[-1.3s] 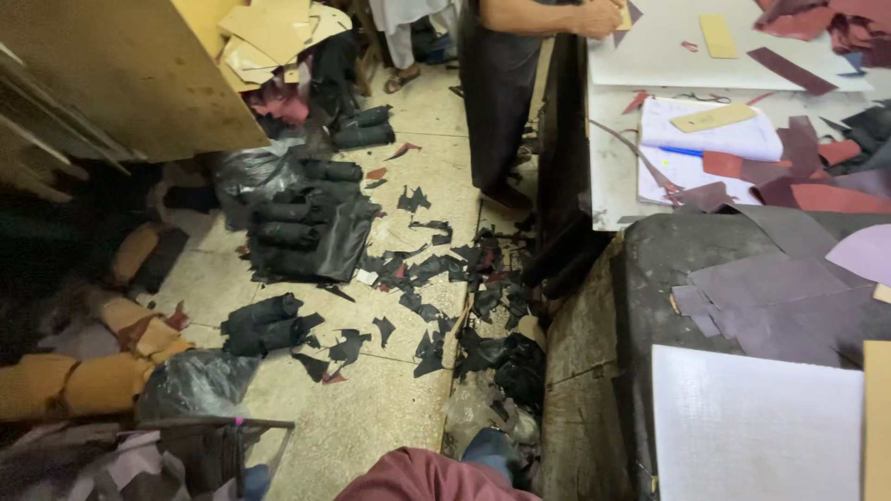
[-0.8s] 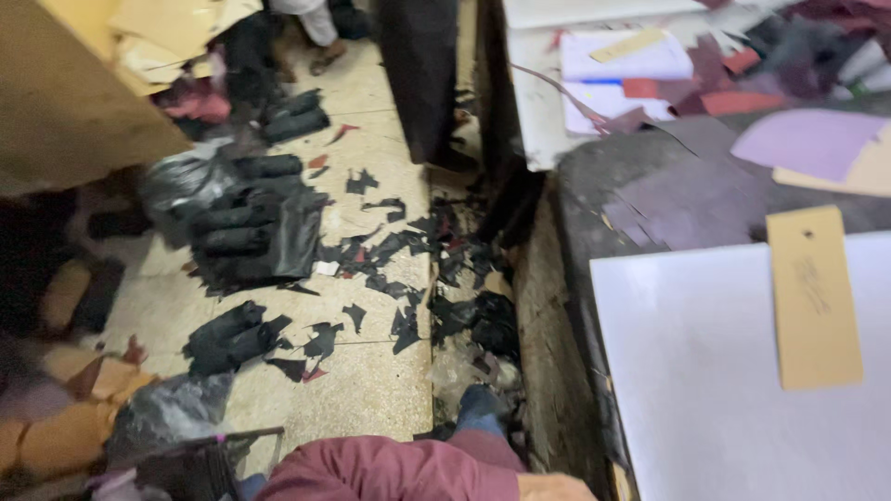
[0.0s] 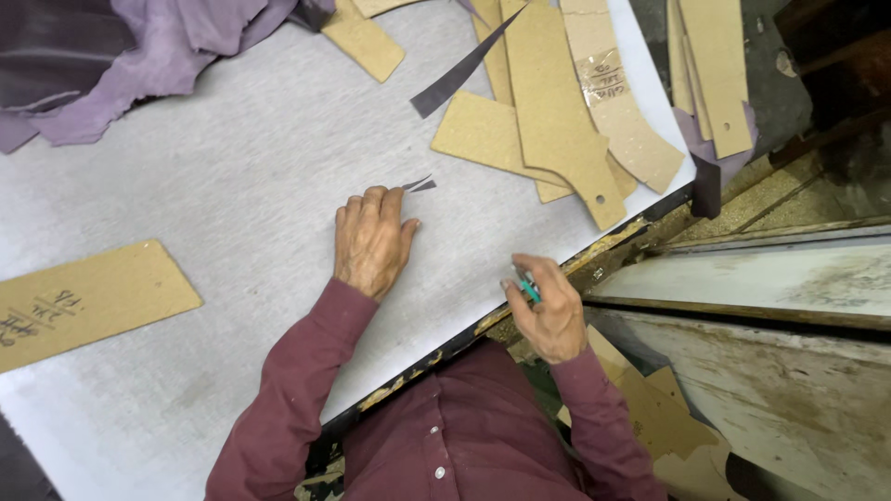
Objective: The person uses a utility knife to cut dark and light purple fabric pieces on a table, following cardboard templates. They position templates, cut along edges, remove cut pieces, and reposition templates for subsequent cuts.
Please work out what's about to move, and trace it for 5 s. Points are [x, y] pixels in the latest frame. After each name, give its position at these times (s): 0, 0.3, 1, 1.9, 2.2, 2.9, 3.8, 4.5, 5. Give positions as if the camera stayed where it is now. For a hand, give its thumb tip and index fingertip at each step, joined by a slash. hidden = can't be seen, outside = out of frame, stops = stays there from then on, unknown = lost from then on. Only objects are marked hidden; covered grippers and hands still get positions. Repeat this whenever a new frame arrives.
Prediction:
teal utility knife: [528, 287] [536, 173] [523, 40] [476, 24] [461, 40] [390, 193] [407, 214] outside [404, 63]
large dark and light purple leather sheet: [125, 49] [125, 49] [125, 49] [125, 49] [125, 49] [125, 49] [125, 49] outside outside
wide labelled cardboard template with hole: [91, 303] [91, 303] [91, 303] [91, 303] [91, 303] [91, 303] [91, 303] [91, 303] outside
tapered cardboard template with narrow tab: [554, 104] [553, 89] outside stops
plain oblong cardboard template: [484, 135] [477, 137] outside stops
dark and light purple leather offcuts: [457, 75] [457, 75] [457, 75] [448, 65] [441, 86] hidden hidden hidden hidden
thin dark leather sliver: hidden hidden [404, 204] [435, 190] [438, 189] [387, 345] stops
left hand: [413, 225]/[399, 196] [410, 204]/[408, 203] [471, 353]/[467, 353] [417, 207]/[420, 192] [419, 211]/[422, 199] [306, 355]/[270, 351] outside [291, 316]/[233, 300] [198, 242]/[56, 221]
right hand: [505, 285]/[512, 261] [523, 191]/[546, 138] [504, 28]/outside [443, 36]/[465, 12] [439, 66]/[455, 59] [371, 208]/[370, 187] [385, 217]/[391, 205] outside [358, 31]/outside

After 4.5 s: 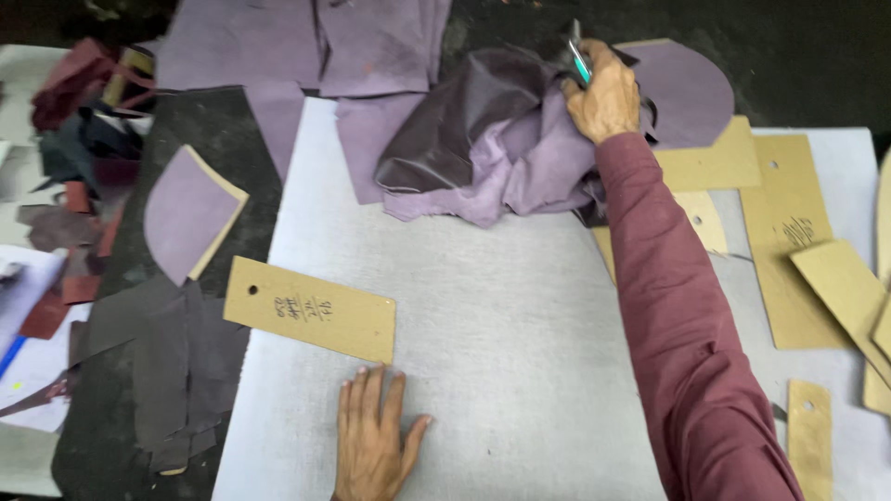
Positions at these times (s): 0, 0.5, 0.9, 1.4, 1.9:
teal utility knife: [579, 63] [680, 339] outside outside outside
large dark and light purple leather sheet: [494, 136] [559, 175] [599, 338] [569, 390] [555, 269]
wide labelled cardboard template with hole: [310, 309] [261, 267] [270, 270] [270, 270] hidden
left hand: [424, 417]/[396, 375] [411, 325]/[357, 272] [468, 325]/[493, 293] [387, 412]/[424, 411] [298, 284]/[367, 236]
right hand: [562, 71]/[580, 30] [651, 291]/[660, 270] outside outside/[803, 487] outside/[870, 367]

